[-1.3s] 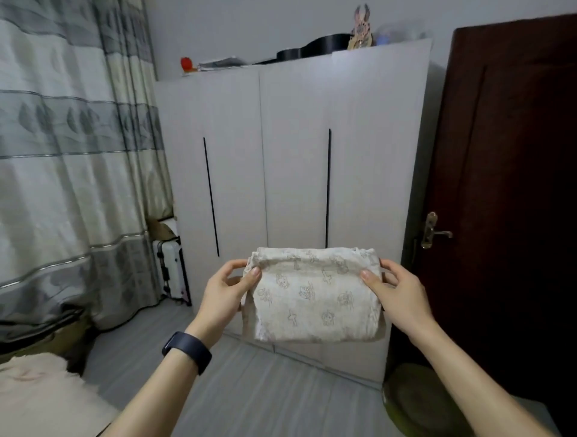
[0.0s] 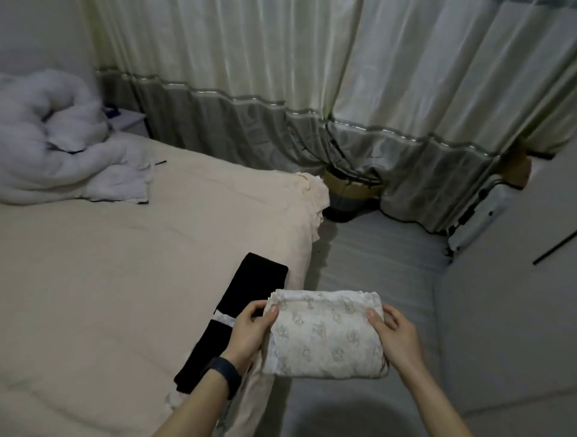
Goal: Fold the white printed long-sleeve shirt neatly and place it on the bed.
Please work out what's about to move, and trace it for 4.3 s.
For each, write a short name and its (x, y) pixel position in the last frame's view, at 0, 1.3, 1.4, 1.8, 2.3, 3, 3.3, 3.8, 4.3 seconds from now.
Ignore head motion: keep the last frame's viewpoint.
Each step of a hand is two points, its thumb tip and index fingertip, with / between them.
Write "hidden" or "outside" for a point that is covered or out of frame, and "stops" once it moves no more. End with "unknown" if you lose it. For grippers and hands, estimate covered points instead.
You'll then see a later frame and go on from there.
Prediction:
folded white printed shirt: (325, 333) (254, 285) (254, 288) (258, 289) (253, 286) (254, 294) stops
left hand: (278, 307)/(277, 308) (226, 298)/(221, 308) (225, 299)/(218, 311) (225, 291)/(227, 301) (233, 276)/(223, 279) (254, 280)/(235, 282) (254, 284)/(236, 283) (255, 290)/(234, 287) (255, 284)/(236, 285)
right hand: (368, 313)/(374, 307) (252, 254)/(251, 255) (250, 257)/(250, 259) (249, 258)/(250, 261) (240, 256)/(246, 259) (249, 270)/(241, 267) (249, 274)/(242, 268) (250, 281)/(240, 270) (251, 274)/(240, 265)

